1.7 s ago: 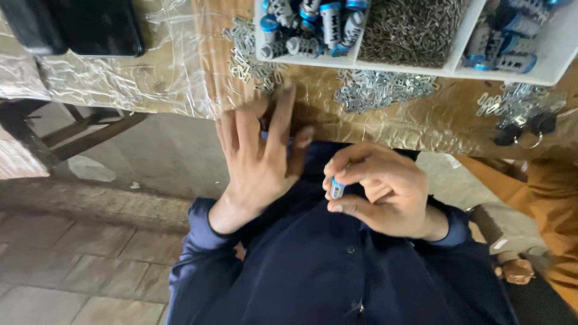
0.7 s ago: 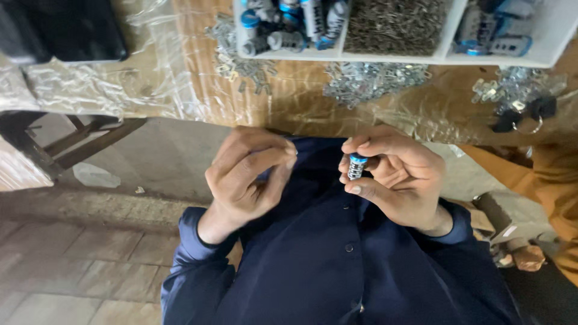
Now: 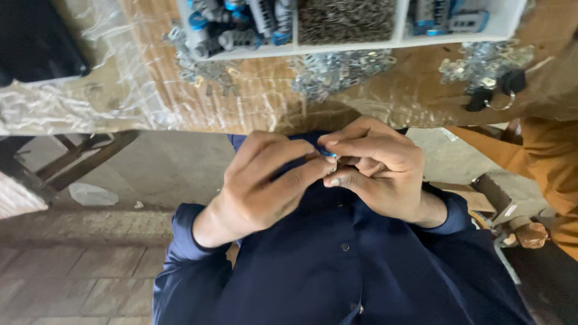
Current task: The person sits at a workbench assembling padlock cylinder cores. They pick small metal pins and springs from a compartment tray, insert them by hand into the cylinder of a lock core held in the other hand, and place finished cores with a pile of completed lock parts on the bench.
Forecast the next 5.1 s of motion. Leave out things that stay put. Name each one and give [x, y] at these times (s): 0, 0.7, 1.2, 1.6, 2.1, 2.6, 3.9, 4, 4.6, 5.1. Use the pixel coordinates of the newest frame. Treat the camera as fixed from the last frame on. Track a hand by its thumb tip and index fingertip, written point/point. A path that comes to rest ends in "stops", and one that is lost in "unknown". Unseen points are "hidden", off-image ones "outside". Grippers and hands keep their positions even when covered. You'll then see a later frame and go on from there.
grey lock core with blue cap: [330, 157] [343, 170] [366, 160] [347, 151] [328, 164] [356, 162] [425, 173] [417, 168] [374, 161] [363, 172]
left hand: [315, 172]/[322, 165] [270, 149]/[270, 144] [309, 147]/[321, 145] [336, 170]/[346, 158] [278, 136]/[246, 107] [316, 167]/[311, 166] [397, 131]/[411, 97] [385, 131]/[397, 100] [337, 157]/[343, 152] [355, 190]/[370, 175]
right hand: [328, 182]/[329, 150] [346, 184]/[344, 151] [362, 178]/[373, 141] [348, 177]/[350, 145] [329, 182]/[329, 150] [353, 182]/[362, 146] [421, 188]/[431, 155] [410, 186]/[421, 154] [371, 180]/[380, 145] [366, 193]/[367, 168]

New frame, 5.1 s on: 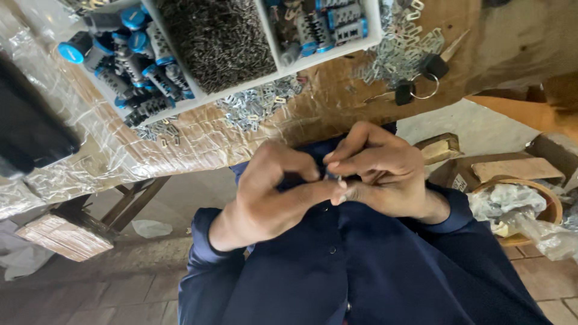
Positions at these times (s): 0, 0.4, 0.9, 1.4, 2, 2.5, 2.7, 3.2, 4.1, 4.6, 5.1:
grey lock core with blue cap: [335, 178] [380, 165] [318, 166] [290, 179] [293, 184] [317, 179] [315, 169] [300, 165] [490, 121] [325, 147] [319, 155]
black-headed keys on a ring: [421, 81] [421, 81] [421, 81] [421, 81] [421, 81] [421, 81] [421, 81] [421, 81] [432, 73] [248, 149] [260, 160]
left hand: [329, 197]/[333, 181] [340, 137]/[348, 112] [309, 173]/[298, 176] [279, 182]/[260, 188] [271, 181]/[246, 162] [250, 159]/[222, 141] [218, 167]/[209, 167] [290, 187]/[289, 179] [397, 114]/[414, 84] [279, 156]/[263, 141] [286, 172]/[273, 154]
right hand: [343, 197]/[337, 174] [378, 183]/[382, 153] [323, 181]/[318, 151] [298, 192]/[288, 164] [300, 198]/[289, 174] [321, 192]/[314, 166] [319, 186]/[312, 155] [305, 184]/[298, 153] [493, 139]/[492, 110] [340, 148]/[335, 131] [327, 152]/[326, 137]

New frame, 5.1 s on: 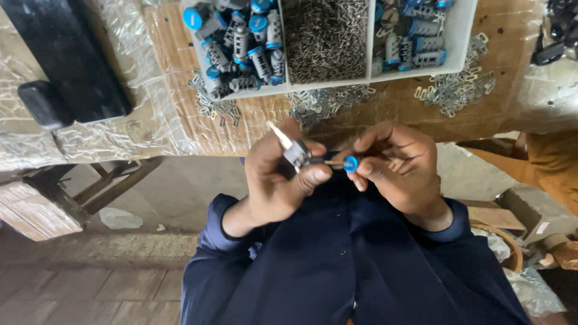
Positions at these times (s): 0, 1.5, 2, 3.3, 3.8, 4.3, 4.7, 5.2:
grey lock core with blue cap: hidden [366, 13] [358, 39] [354, 44] [352, 42] [353, 39] outside [354, 37]
left hand: [321, 174]/[311, 155] [330, 38]/[329, 16] [346, 44]/[337, 25] [335, 50]/[313, 35] [335, 54]/[309, 42] [339, 53]/[304, 36] [342, 29]/[329, 17] [331, 46]/[313, 37]
right hand: [360, 162]/[360, 149] [360, 30]/outside [358, 63]/[375, 9] [355, 53]/[378, 14] [357, 53]/[373, 20] [358, 55]/[376, 21] [360, 30]/outside [361, 49]/[373, 14]

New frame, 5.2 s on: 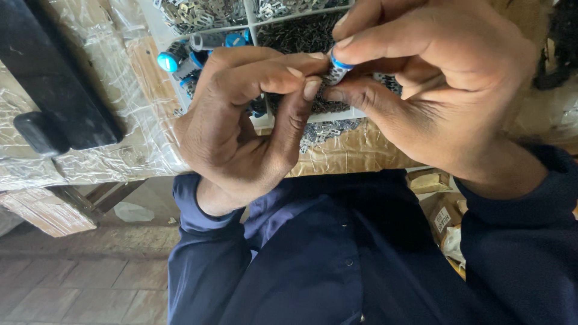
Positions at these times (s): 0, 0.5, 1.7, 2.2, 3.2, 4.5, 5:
grey lock core with blue cap: [339, 68] [337, 76] [344, 51] [357, 39] [338, 58] [399, 207] [358, 197]
left hand: [312, 81]/[292, 77] [317, 89]/[287, 88] [321, 79]/[294, 72] [317, 67]/[317, 58] [310, 91]/[282, 83] [413, 130]/[430, 115] [363, 59]/[389, 44]
right hand: [347, 77]/[356, 48] [338, 86]/[345, 59] [355, 72]/[366, 27] [354, 71]/[374, 27] [337, 64]/[354, 28] [389, 214]/[406, 191] [356, 209]/[365, 192]

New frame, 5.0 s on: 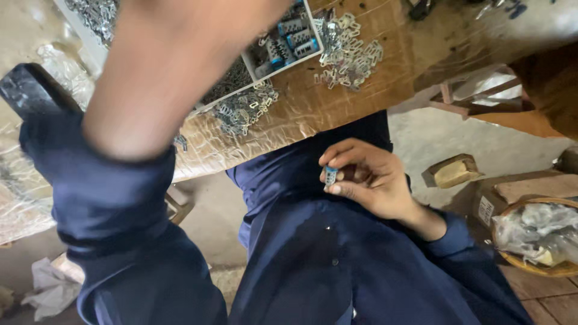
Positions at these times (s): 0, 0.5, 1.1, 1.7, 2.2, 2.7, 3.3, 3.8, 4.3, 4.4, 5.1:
grey lock core with blue cap: [331, 176] [458, 103] [409, 112] [298, 190] [295, 192] [306, 186] [314, 167] [294, 185] [298, 192] [312, 175] [294, 173]
black-headed keys on a ring: hidden [375, 132] [376, 75] stops
left hand: [251, 36]/[261, 18] [348, 149]/[350, 136] [286, 159]/[288, 152] [240, 169]/[213, 154] [240, 177]/[219, 157] [241, 174]/[228, 162] [277, 168]/[266, 168] [280, 193]/[277, 180] [291, 196]/[278, 180] [278, 171]/[271, 154] [251, 168]/[246, 167]
right hand: [334, 189]/[334, 169] [435, 114]/[472, 72] [401, 131]/[425, 80] [305, 208]/[297, 183] [300, 207]/[294, 185] [309, 200]/[305, 178] [317, 186]/[311, 153] [303, 194]/[289, 170] [309, 208]/[293, 182] [316, 191]/[304, 162] [299, 190]/[290, 159]

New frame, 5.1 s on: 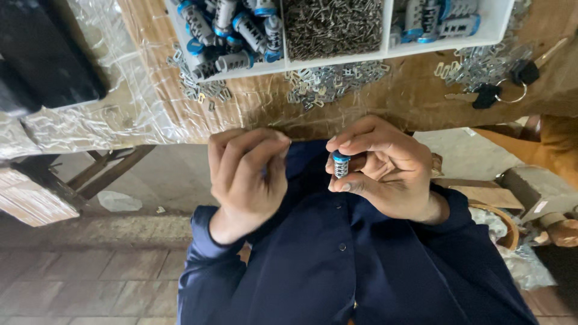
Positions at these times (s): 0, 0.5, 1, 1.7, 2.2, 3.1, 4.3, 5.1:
grey lock core with blue cap: [340, 164] [332, 174] [327, 178] [371, 170] [354, 171] [363, 165] [377, 159] [353, 171]
left hand: [289, 145]/[291, 147] [321, 186]/[323, 172] [241, 145]/[236, 129] [254, 147]/[251, 138] [240, 143]/[238, 139] [361, 170]/[367, 169] [344, 167]/[341, 166] [338, 186]/[346, 180]
right hand: [339, 183]/[342, 148] [333, 194]/[331, 167] [331, 191]/[328, 162] [369, 189]/[377, 158] [353, 188]/[358, 157] [364, 181]/[368, 148] [373, 175]/[385, 139] [351, 193]/[354, 164]

